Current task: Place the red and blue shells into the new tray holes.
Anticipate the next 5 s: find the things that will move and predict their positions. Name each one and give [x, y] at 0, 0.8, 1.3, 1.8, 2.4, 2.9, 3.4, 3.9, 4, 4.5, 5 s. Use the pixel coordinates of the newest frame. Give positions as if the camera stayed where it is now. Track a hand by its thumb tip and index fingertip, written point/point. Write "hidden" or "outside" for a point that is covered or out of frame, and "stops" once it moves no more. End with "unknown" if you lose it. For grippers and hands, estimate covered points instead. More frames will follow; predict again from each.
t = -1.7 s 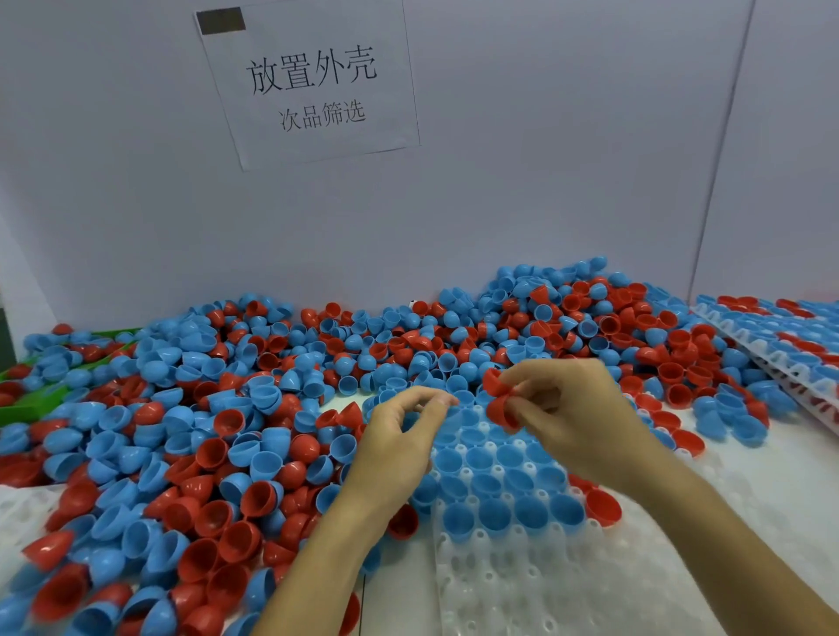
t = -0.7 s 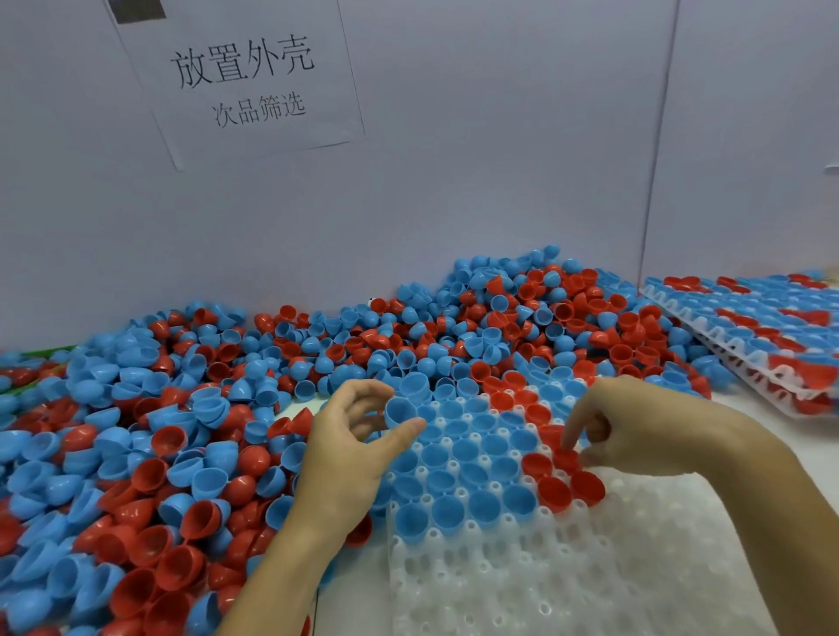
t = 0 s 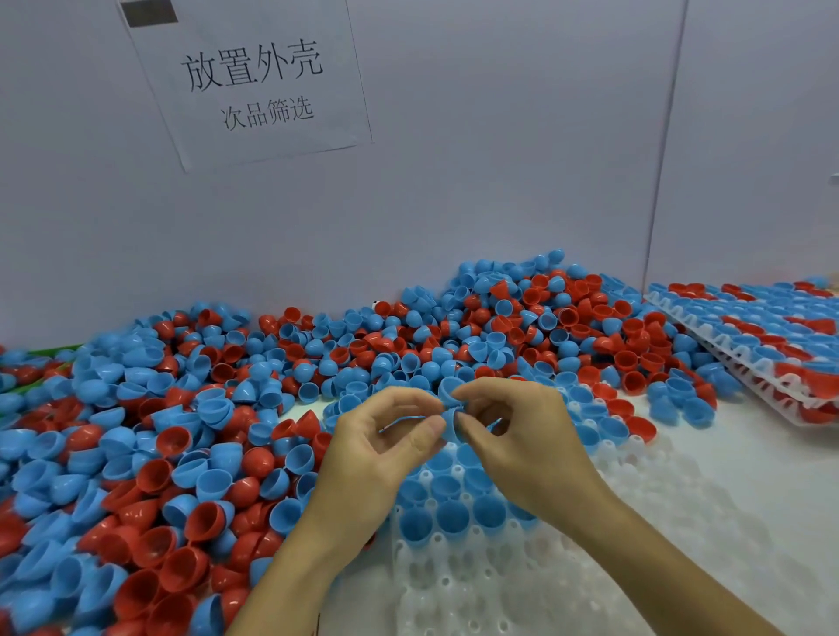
blue shell: [454, 424] [574, 413] [625, 488] stops
blue shell: [451, 391] [554, 389] [601, 461] stops
left hand: [445, 423]/[447, 409] [414, 412]/[406, 391] [379, 399]/[376, 384] [360, 392]/[371, 397] [337, 392]/[343, 351] [304, 424]/[317, 368] [279, 368]/[292, 314] [394, 372]/[369, 327] [387, 375]/[358, 327] [368, 376]/[361, 342] [334, 336]/[317, 317]
right hand: [451, 413]/[444, 397] [561, 404]/[554, 392] [617, 480]/[597, 473] [569, 432]/[562, 421] [525, 416]/[509, 416] [547, 396]/[534, 395] [546, 397]/[533, 392] [545, 402]/[527, 398] [545, 402]/[527, 398] [541, 403]/[524, 401] [540, 404]/[520, 401]

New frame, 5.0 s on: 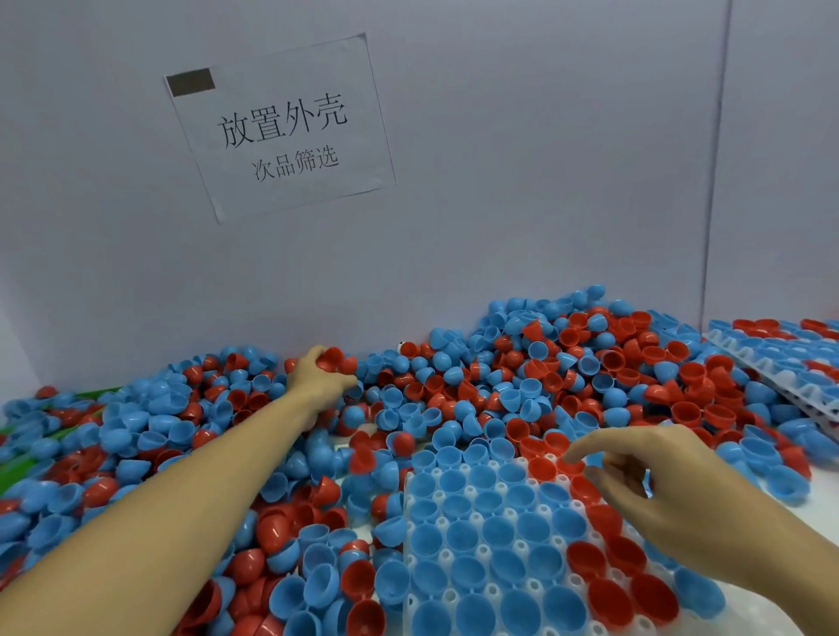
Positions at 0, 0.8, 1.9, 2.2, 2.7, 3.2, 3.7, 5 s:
handful of red and blue shells: [334, 370] [322, 384] [380, 506] [392, 521] [392, 526] [387, 518] [394, 524] [401, 524]
red shell: hidden hidden hidden [435, 451] [435, 469] [448, 429] [430, 438] [677, 472]
red shell: hidden hidden hidden hidden hidden hidden [449, 480] [710, 503]
left hand: [356, 382]/[340, 362] [329, 366]/[344, 378] [389, 439]/[398, 435] [410, 450]/[415, 448] [414, 460]/[409, 447] [403, 448]/[393, 440] [413, 453]/[402, 450] [416, 468]/[408, 454]
right hand: [580, 475]/[555, 472] [578, 475]/[554, 469] [389, 475]/[370, 425] [431, 455]/[439, 443] [423, 475]/[421, 452] [453, 431]/[448, 426] [443, 460]/[436, 438] [684, 485]/[679, 481]

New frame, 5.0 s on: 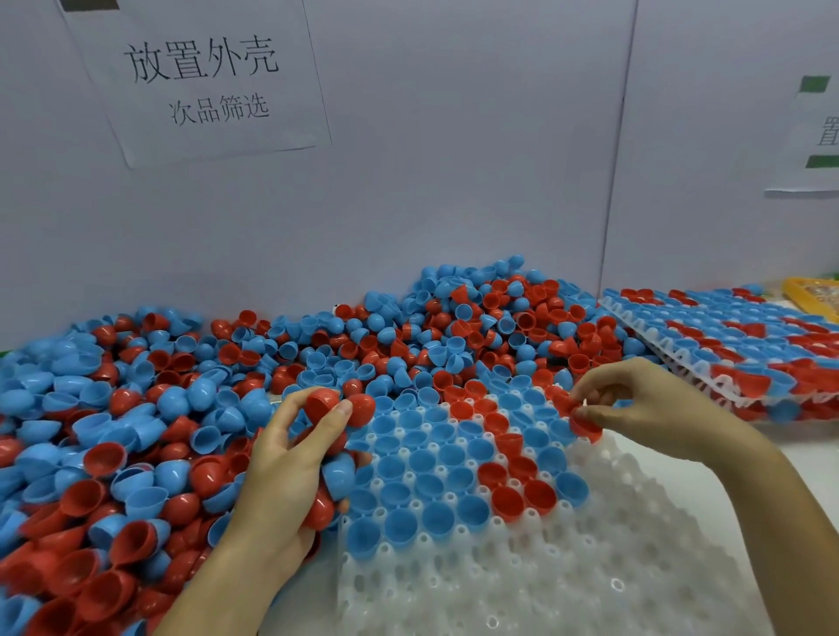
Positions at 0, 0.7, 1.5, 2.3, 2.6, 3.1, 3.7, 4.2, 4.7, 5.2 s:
red shell: [564, 401] [579, 457] stops
red shell: [585, 424] [601, 482] stops
right hand: [569, 412]/[564, 409] [583, 476]/[572, 470] [545, 445]/[546, 445] [509, 446]/[492, 439] [509, 446]/[489, 438] [505, 438]/[482, 416] [502, 429]/[491, 415] [516, 435]/[499, 411] [518, 434]/[496, 411] [524, 398]/[504, 391]

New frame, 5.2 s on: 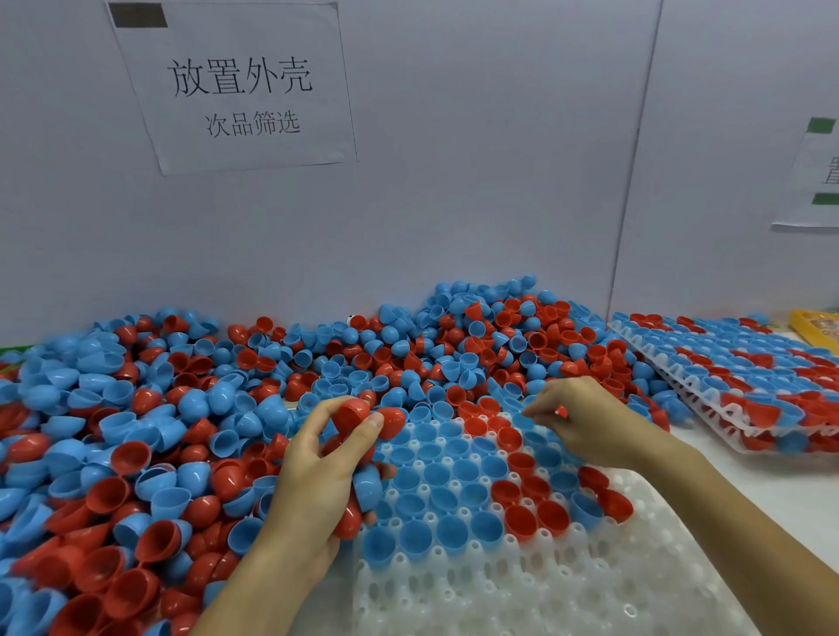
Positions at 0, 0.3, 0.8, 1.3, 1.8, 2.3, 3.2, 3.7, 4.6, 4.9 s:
red shell: hidden hidden hidden hidden [379, 417] [400, 412] [393, 391] [370, 410] [376, 404] [384, 397]
red shell: hidden hidden hidden hidden hidden hidden [422, 406] [385, 446] [385, 446] [386, 435]
left hand: [381, 412]/[372, 403] [380, 412]/[371, 403] [380, 408]/[368, 397] [380, 410]/[370, 400] [376, 405]/[367, 399] [368, 395]/[365, 393] [378, 415]/[382, 408] [381, 402]/[374, 408] [380, 408]/[383, 409] [369, 411]/[371, 409]
right hand: [537, 417]/[517, 409] [509, 410]/[499, 395] [554, 391]/[534, 388] [535, 380]/[523, 380] [380, 424]/[365, 400] [413, 409]/[388, 397] [395, 403]/[407, 419] [388, 435]/[379, 447] [385, 426]/[370, 408] [389, 419]/[379, 409]

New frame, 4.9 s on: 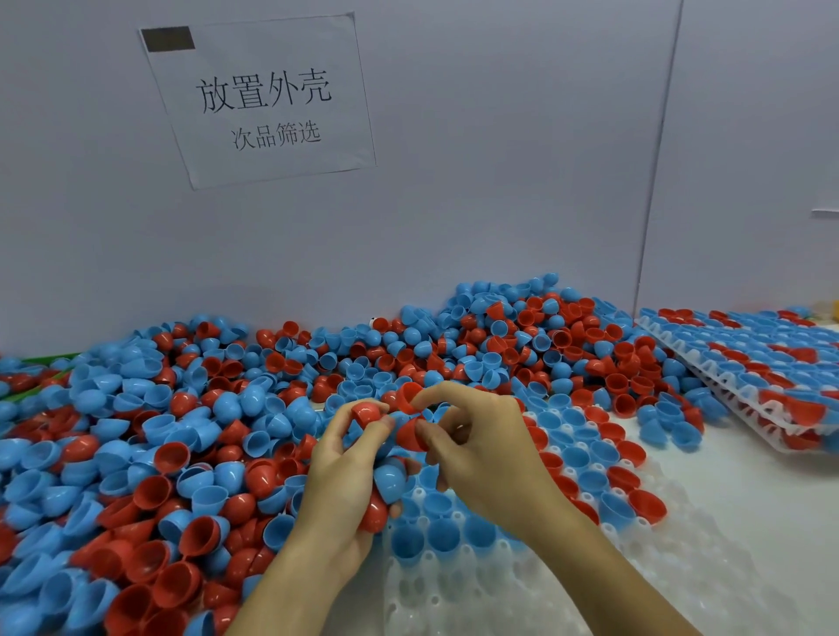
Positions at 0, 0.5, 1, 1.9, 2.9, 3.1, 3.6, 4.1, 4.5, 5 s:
handful of red and blue shells: [385, 468] [396, 475] [397, 474] [397, 475] [390, 472] [389, 474] [372, 464] [347, 467] [356, 462] [360, 430]
red shell: [410, 397] [500, 406] [659, 464] [653, 475] stops
red shell: [413, 435] [517, 429] [679, 487] [675, 501] stops
blue shell: hidden hidden hidden hidden [425, 405] [421, 410] [398, 402] [276, 378] outside hidden
left hand: [395, 412]/[396, 410] [411, 419]/[408, 413] [409, 419]/[406, 412] [409, 422]/[409, 418] [406, 412]/[402, 405] [409, 419]/[401, 407] [378, 401]/[377, 397] [341, 399]/[339, 403] [352, 397]/[353, 405] [385, 417]/[390, 400]
right hand: [415, 419]/[405, 409] [514, 414]/[507, 411] [659, 473]/[649, 465] [658, 468]/[627, 455] [423, 404]/[423, 383] [421, 414]/[419, 392] [385, 411]/[385, 387] [236, 404]/[250, 364] [318, 392]/[299, 354] [360, 431]/[361, 409]

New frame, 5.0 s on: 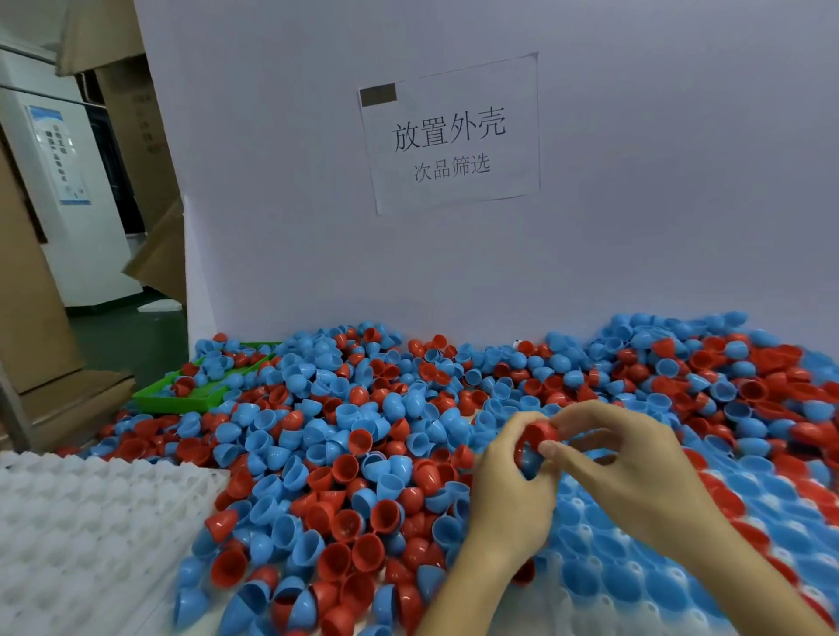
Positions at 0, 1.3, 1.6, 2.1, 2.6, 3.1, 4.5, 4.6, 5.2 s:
handful of red and blue shells: [534, 452] [563, 510] [556, 515] [529, 489] [528, 490] [521, 486] [550, 508] [543, 502] [524, 491]
red shell: hidden [585, 432] [587, 426] [600, 571] [586, 629] [590, 626] [592, 626] [592, 626] hidden
red shell: hidden [581, 453] [595, 454] [619, 615] outside outside outside outside hidden
left hand: [559, 444]/[568, 428] [609, 457]/[588, 445] [590, 443]/[586, 444] [532, 420]/[530, 426] [532, 423]/[532, 429] [521, 440]/[537, 434] [575, 430]/[577, 437] [557, 421]/[562, 437] [522, 421]/[533, 445]
right hand: [538, 453]/[542, 433] [580, 439]/[570, 436] [582, 437]/[575, 436] [590, 596]/[597, 589] [598, 630]/outside [582, 620]/[566, 604] [578, 449]/[581, 424] [583, 437]/[581, 410] unknown

